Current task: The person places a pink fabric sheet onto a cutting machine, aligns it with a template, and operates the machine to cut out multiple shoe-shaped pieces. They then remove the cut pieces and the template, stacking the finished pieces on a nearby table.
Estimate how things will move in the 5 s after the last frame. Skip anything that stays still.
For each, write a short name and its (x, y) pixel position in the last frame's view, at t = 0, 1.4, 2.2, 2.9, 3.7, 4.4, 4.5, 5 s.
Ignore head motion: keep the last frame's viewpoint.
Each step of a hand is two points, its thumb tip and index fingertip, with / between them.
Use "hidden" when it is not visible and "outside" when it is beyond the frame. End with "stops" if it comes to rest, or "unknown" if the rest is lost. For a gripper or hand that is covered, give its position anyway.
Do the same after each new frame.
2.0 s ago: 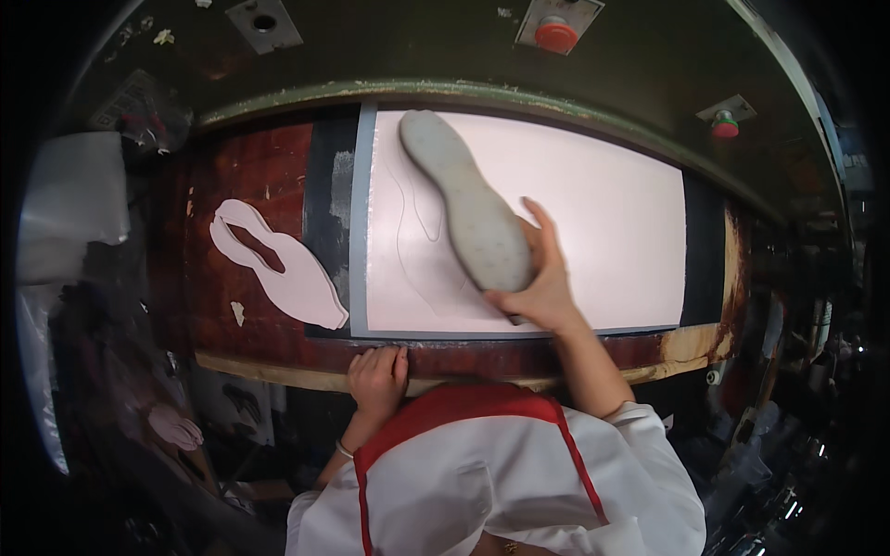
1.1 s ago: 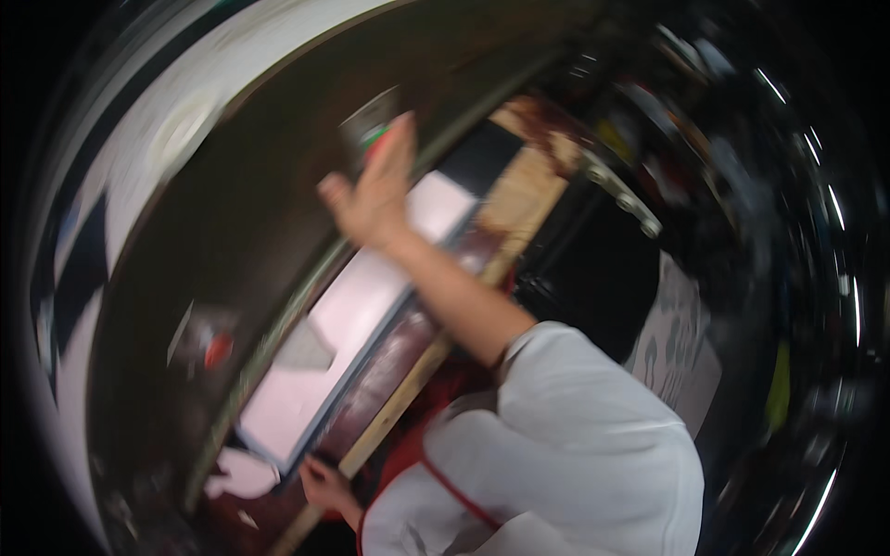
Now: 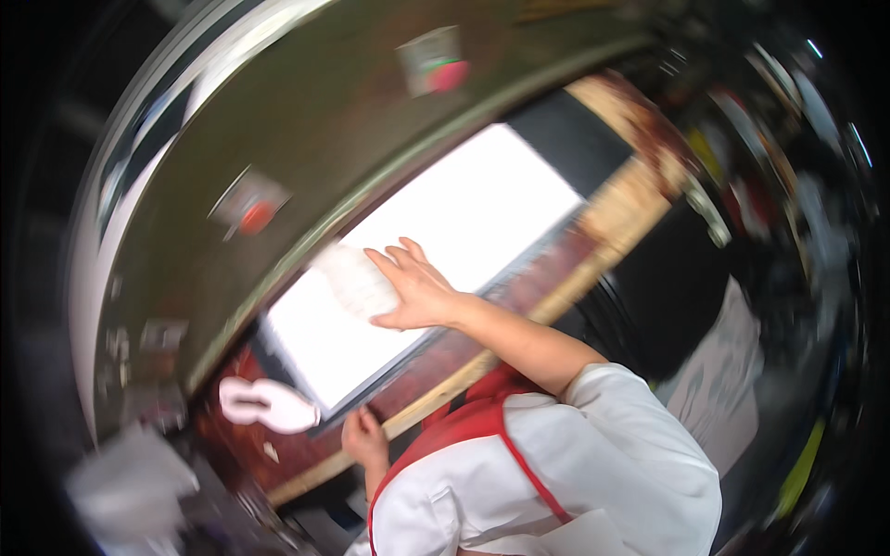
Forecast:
gray shoe-shaped cutting die: (356, 279) (366, 204) (366, 204) (374, 217) (395, 197) (395, 197) (395, 197) (365, 190)
pink fabric sheet: (424, 250) (424, 250) (424, 250) (424, 250) (424, 250) (424, 250) (424, 250) (356, 259)
wooden sliding press tray: (452, 341) (331, 320) (293, 344) (413, 369) (412, 359) (359, 270) (365, 270) (376, 318)
left hand: (359, 405)/(361, 417) (313, 336)/(312, 338) (313, 324)/(313, 332) (349, 423)/(349, 431) (319, 408)/(321, 419) (275, 343)/(277, 358) (277, 345)/(280, 361) (270, 377)/(269, 375)
right hand: (382, 303)/(373, 254) (411, 99)/(439, 60) (454, 232)/(459, 230) (424, 273)/(431, 215) (396, 159)/(426, 99) (405, 250)/(405, 241) (414, 255)/(414, 250) (403, 239)/(407, 182)

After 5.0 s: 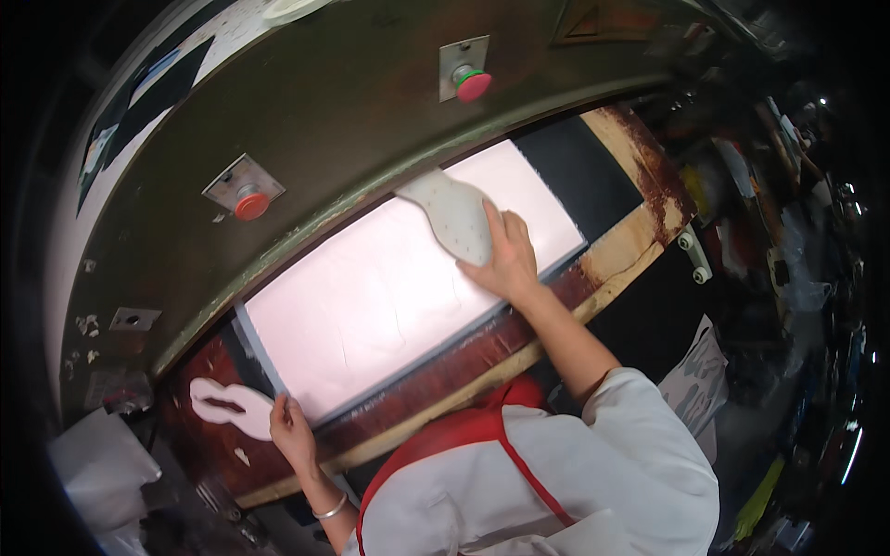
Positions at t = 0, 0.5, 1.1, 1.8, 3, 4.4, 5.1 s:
gray shoe-shaped cutting die: (451, 213) (517, 226) (498, 184) hidden (502, 205) (623, 243) (623, 243)
pink fabric sheet: (403, 278) (415, 307) (394, 276) (350, 229) (414, 294) (457, 321) (428, 329)
wooden sliding press tray: (438, 354) (438, 354) (443, 358) (386, 265) (473, 386) stops
left hand: (287, 404)/(282, 399) (304, 438)/(300, 436) (283, 415)/(264, 404) (230, 328)/(227, 325) (283, 408)/(274, 402) (304, 416)/(280, 355) (284, 433)/(281, 378)
right hand: (468, 266)/(488, 206) (543, 290)/(571, 246) (502, 233)/(544, 178) (444, 150)/(502, 105) (498, 263)/(516, 215) (589, 339)/(577, 323) (553, 365)/(532, 346)

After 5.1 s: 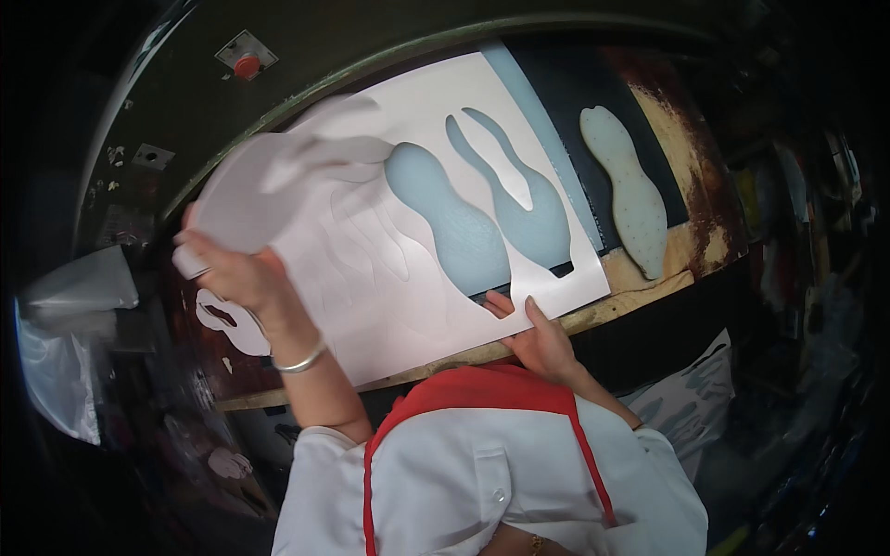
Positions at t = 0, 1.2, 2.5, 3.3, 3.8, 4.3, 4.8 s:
pink fabric sheet: (396, 229) (386, 230) (365, 248) (371, 228) (359, 227) (421, 238) (434, 197)
bunch of pink shoe cutouts: (264, 188) (325, 297) (263, 328) (190, 339) (220, 331) (228, 324) (228, 324)
left hand: (204, 233)/(226, 199) (380, 353)/(374, 334) (325, 362)/(313, 343) (211, 335)/(201, 331) (292, 349)/(270, 335) (276, 353)/(267, 345) (263, 307)/(259, 302)
right hand: (520, 302)/(506, 279) (395, 372)/(398, 339) (342, 383)/(340, 352) (537, 324)/(525, 310) (634, 249)/(648, 240) (600, 334)/(596, 337) (605, 251)/(639, 209)

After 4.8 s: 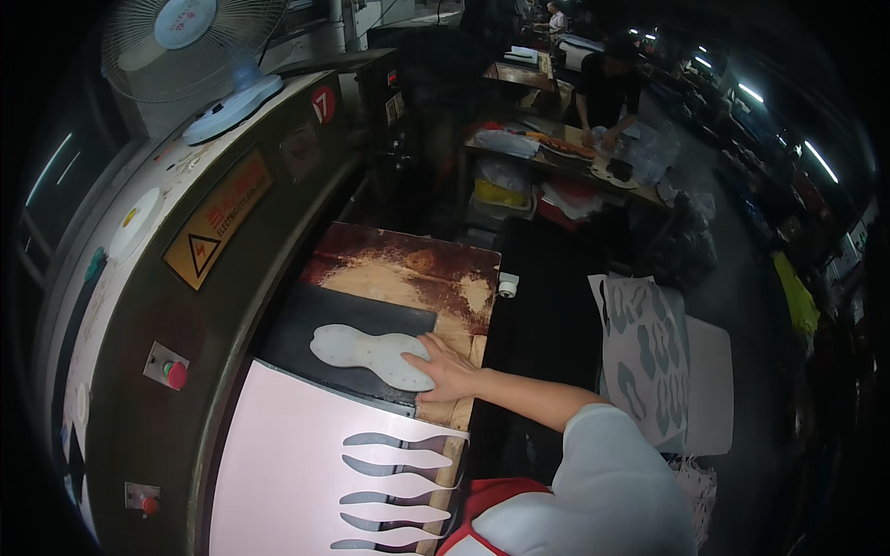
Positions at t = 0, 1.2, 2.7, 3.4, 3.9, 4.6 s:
gray shoe-shaped cutting die: (373, 354) outside outside outside outside hidden
pink fabric sheet: (327, 466) (296, 537) (299, 523) (327, 535) (332, 540) (302, 503)
wooden sliding press tray: (410, 452) (410, 452) outside outside outside (316, 478)
right hand: (422, 396)/(406, 349) outside (355, 351)/(372, 350) outside outside/(269, 545) (220, 417)/(220, 357)

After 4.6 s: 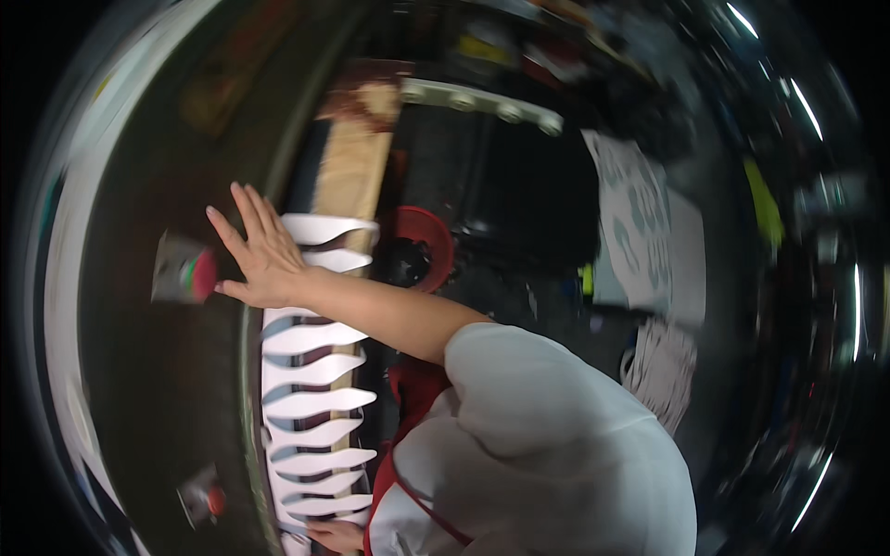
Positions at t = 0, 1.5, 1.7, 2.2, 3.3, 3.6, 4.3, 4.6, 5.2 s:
gray shoe-shaped cutting die: hidden (182, 375) (189, 371) (181, 373) (181, 373) (179, 397) (153, 337) (176, 336) (176, 336)
pink fabric sheet: (313, 375) (259, 378) (260, 383) (262, 398) (222, 303) (240, 399) (227, 406) (261, 425) (256, 411)
wooden sliding press tray: (334, 327) (283, 451) (284, 452) (221, 432) (215, 419) (266, 454) (248, 451) (258, 456) (232, 424)
left hand: (304, 519)/(304, 522) (315, 516)/(313, 519) (314, 518)/(312, 522) (259, 517)/(265, 518) (222, 401)/(230, 407) (292, 537)/(292, 539) (288, 550)/(289, 552) outside (248, 542)/(264, 543)
right hand: (229, 277)/(228, 196) (248, 382)/(191, 355) (255, 383)/(198, 352) (122, 257)/(126, 188) (227, 222)/(208, 189) (230, 406)/(176, 377) (198, 356)/(148, 312) (115, 298)/(100, 232) (227, 242)/(230, 202)

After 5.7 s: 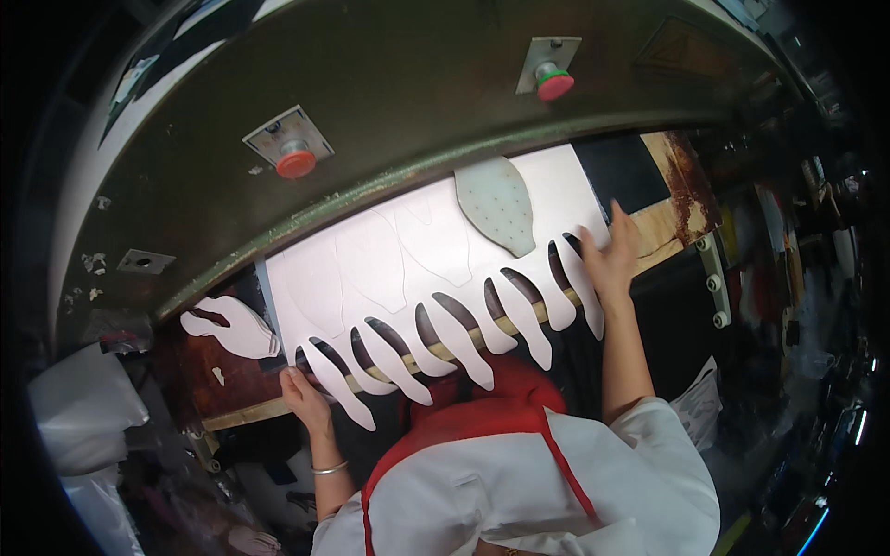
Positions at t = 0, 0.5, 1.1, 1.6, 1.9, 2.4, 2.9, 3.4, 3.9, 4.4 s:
gray shoe-shaped cutting die: (495, 203) (542, 221) (571, 172) (557, 173) (549, 173) (538, 174) (581, 170) (678, 201) (670, 213) (670, 213)
pink fabric sheet: (434, 271) (445, 267) (432, 255) (419, 279) (417, 258) (424, 252) (463, 236) (463, 236) (468, 211) (449, 208)
wooden sliding press tray: (452, 320) (480, 379) (463, 348) (440, 289) (442, 274) (436, 290) (477, 279) stops
bunch of pink shoe cutouts: hidden hidden hidden hidden hidden hidden hidden hidden (579, 248) (488, 257)
left hand: (287, 368)/(304, 374) (329, 409)/(339, 411) (304, 375)/(317, 378) (271, 307)/(278, 311) (264, 299)/(271, 304) (277, 359)/(273, 353) outside (626, 480)/(621, 478) (584, 256)/(576, 225) (536, 329)/(552, 286)
right hand: (576, 236)/(602, 204) (565, 292)/(594, 224) (563, 208)/(615, 156) (504, 127)/(581, 85) (553, 176)/(576, 171) (599, 230)/(610, 224) (585, 230)/(611, 183) (653, 236)/(684, 220) (628, 271)/(638, 236) (573, 266)/(570, 295)

